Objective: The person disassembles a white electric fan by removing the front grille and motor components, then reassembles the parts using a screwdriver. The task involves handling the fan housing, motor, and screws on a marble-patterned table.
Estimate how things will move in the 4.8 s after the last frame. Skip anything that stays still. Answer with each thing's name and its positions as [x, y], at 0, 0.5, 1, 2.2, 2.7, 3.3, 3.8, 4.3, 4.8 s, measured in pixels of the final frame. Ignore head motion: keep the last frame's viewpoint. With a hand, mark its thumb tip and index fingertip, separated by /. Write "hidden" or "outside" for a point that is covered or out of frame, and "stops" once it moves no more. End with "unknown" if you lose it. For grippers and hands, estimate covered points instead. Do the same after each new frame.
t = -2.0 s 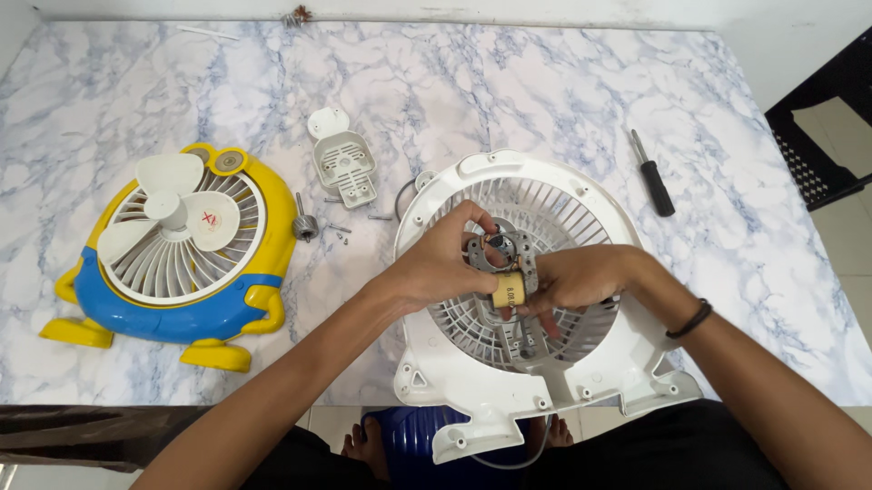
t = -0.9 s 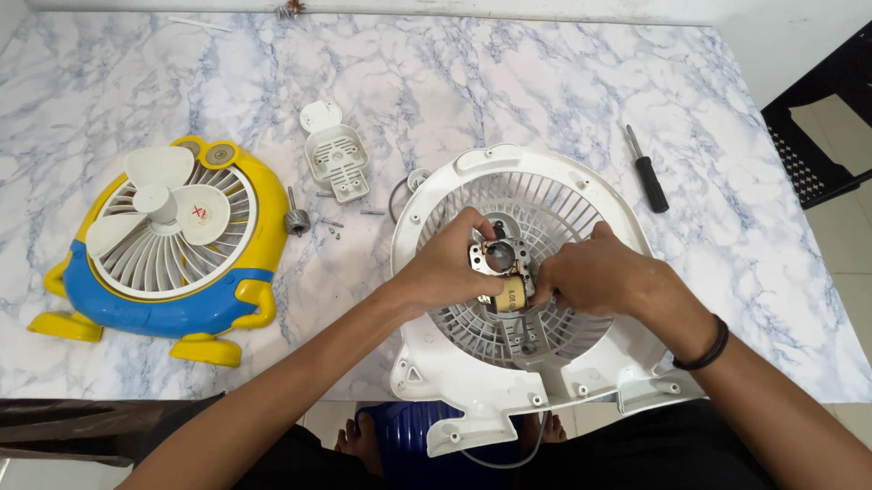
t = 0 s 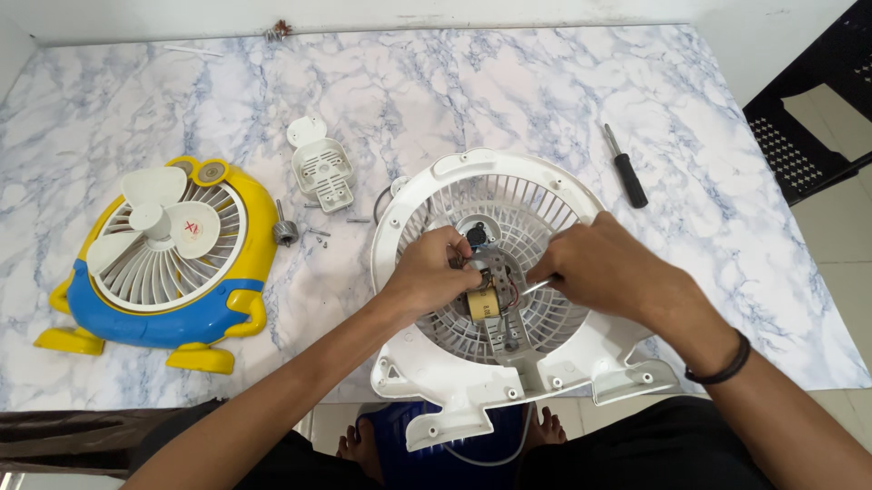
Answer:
black-handled screwdriver: [535, 286] [527, 288] [523, 290] [530, 263] [519, 274] [590, 195] [591, 197] [586, 188] [572, 208]
left hand: [474, 277]/[464, 262] [463, 272]/[458, 260] [457, 262]/[455, 257] [458, 264]/[456, 259] [462, 266]/[459, 259] [488, 262]/[487, 248] [490, 254]/[490, 246] [490, 253]/[489, 247] [506, 249]/[503, 242]
right hand: [558, 281]/[523, 285] [557, 269]/[519, 289] [550, 272]/[518, 292] [537, 262]/[521, 275] [538, 283]/[501, 297] [588, 200]/[557, 206] [592, 202]/[558, 203] [579, 193]/[563, 177] [563, 222]/[591, 207]

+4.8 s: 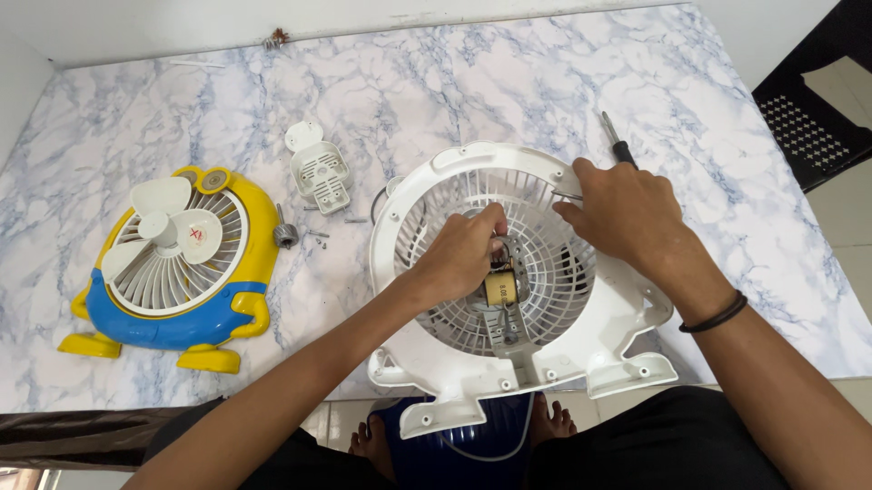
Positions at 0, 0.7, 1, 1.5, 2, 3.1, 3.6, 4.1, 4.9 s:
white fan housing with grille: [499, 278] [498, 279] [496, 279] [497, 276] [494, 300] [498, 302] [499, 310] [488, 316] [496, 315]
motor stator with yellow coil: [500, 275] [502, 283] [500, 283] [502, 281] [481, 299] [483, 310] stops
black-handled screwdriver: [568, 196] [567, 199] [567, 198] [569, 198] [582, 231] [561, 190] [549, 196] [547, 205] [491, 262]
left hand: [501, 241]/[499, 234] [480, 257]/[490, 242] [468, 253]/[482, 250] [497, 311]/[483, 270] [458, 316]/[482, 233] [445, 273]/[448, 262] [459, 266]/[455, 263] [457, 267]/[471, 257] [416, 230]/[425, 220]
right hand: [559, 211]/[588, 194] [558, 208]/[585, 193] [557, 210]/[583, 194] [555, 208]/[582, 187] [551, 242]/[585, 238] [538, 200]/[551, 167] [525, 199]/[536, 174] [531, 214]/[537, 185] [503, 273]/[492, 260]

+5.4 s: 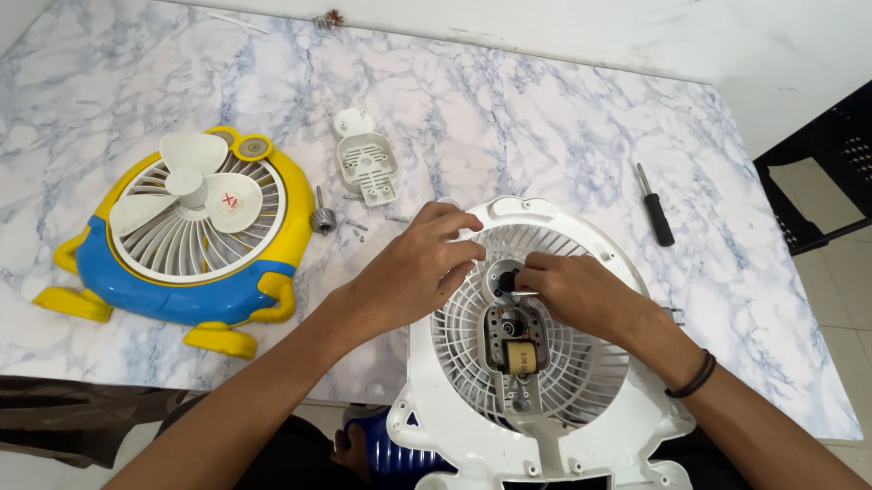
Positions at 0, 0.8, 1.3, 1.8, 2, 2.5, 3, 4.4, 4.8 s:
black-handled screwdriver: [525, 294] [524, 289] [514, 269] [522, 254] [529, 258] [530, 247] [520, 262] stops
left hand: [467, 268]/[479, 259] [484, 377]/[505, 357] [482, 373]/[504, 353] [486, 375]/[504, 353] [485, 379]/[502, 357] stops
right hand: [532, 294]/[519, 284] [516, 300]/[512, 285] [499, 293]/[497, 287] [503, 284]/[499, 272] [514, 289]/[502, 282] [511, 269]/[509, 260] [505, 300]/[508, 278] [519, 283]/[510, 279] [519, 292]/[503, 277]

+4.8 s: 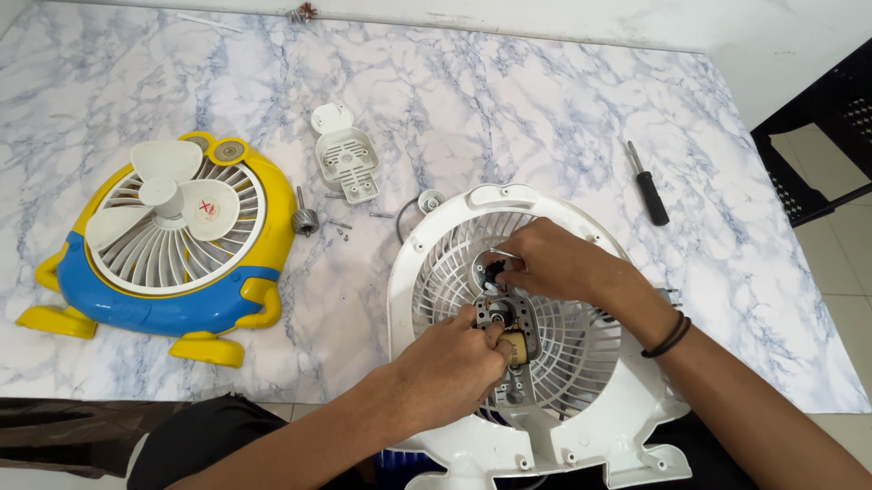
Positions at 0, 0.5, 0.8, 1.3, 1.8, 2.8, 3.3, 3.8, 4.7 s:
black-handled screwdriver: [505, 253] [504, 253] [500, 259] [554, 219] [608, 219] [595, 217] stops
left hand: [476, 373]/[489, 349] [479, 373]/[490, 349] [477, 373]/[490, 345] [472, 307]/[480, 306] [475, 281]/[479, 284] [489, 276]/[490, 276] [474, 368]/[494, 316] [475, 364]/[490, 322] [467, 374]/[508, 310]
right hand: [505, 280]/[488, 266] [503, 280]/[487, 263] [505, 283]/[492, 268] [533, 232]/[525, 218] [583, 230]/[576, 211] [568, 230]/[563, 214] [563, 229]/[558, 214] stops

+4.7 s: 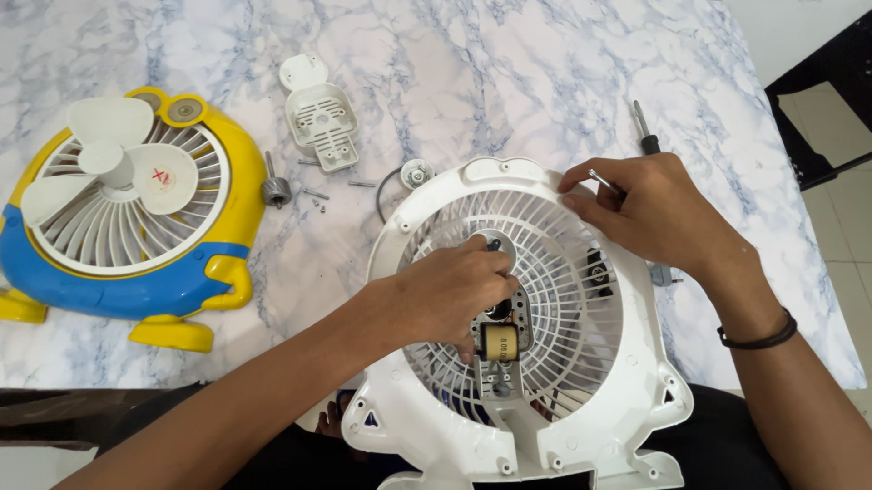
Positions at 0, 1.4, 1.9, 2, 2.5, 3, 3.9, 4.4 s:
white fan housing with grille: [514, 323] [516, 299] [496, 231] [496, 231] [496, 231] [500, 325] [483, 307] [478, 314]
motor stator with yellow coil: [501, 327] [473, 296] stops
black-handled screwdriver: [606, 185] [670, 215] [728, 229] [717, 238] [688, 229] [721, 172] [666, 231] [543, 252]
left hand: [458, 360]/[504, 291] [479, 262]/[505, 218] [428, 216]/[421, 125] [427, 219]/[425, 134] [412, 197]/[383, 104] [415, 228]/[415, 172] [383, 215]/[388, 137] [392, 201]/[405, 116]
right hand: [567, 202]/[564, 187] [630, 218]/[629, 204] [670, 213]/[665, 202] [664, 221]/[658, 217] [641, 219]/[623, 214] [673, 189]/[664, 194] [644, 249]/[656, 252] [532, 267]/[529, 262]

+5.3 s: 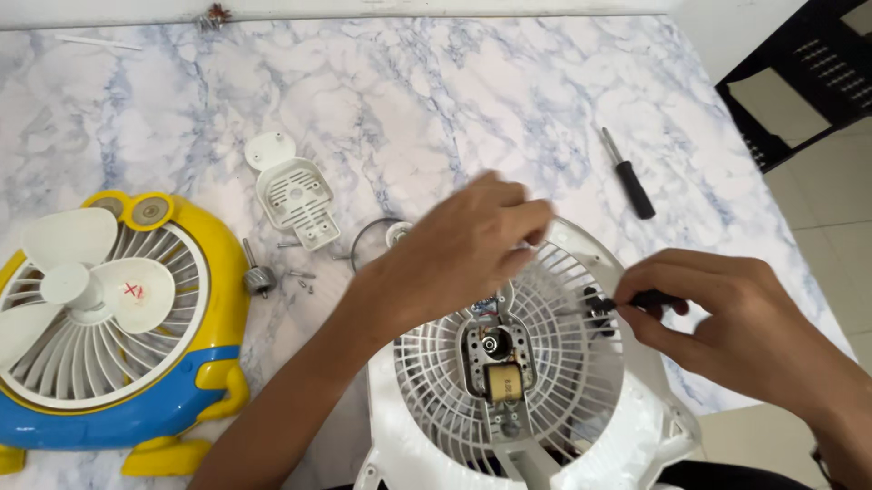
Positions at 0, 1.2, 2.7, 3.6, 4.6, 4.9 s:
white fan housing with grille: [518, 361] [531, 352] [541, 301] [540, 316] [529, 314] [520, 305]
black-handled screwdriver: [629, 302] [610, 273] [659, 232] [653, 238] [658, 241] [633, 270]
left hand: [526, 261]/[537, 237] [514, 255]/[523, 225] [342, 235]/[343, 238] [320, 277]/[322, 279] [479, 255]/[492, 253] [469, 261]/[478, 256]
right hand: [629, 321]/[620, 299] [586, 284]/[587, 255] [617, 231]/[621, 215] [615, 242]/[611, 218] [621, 256]/[639, 242] [597, 286]/[616, 272]

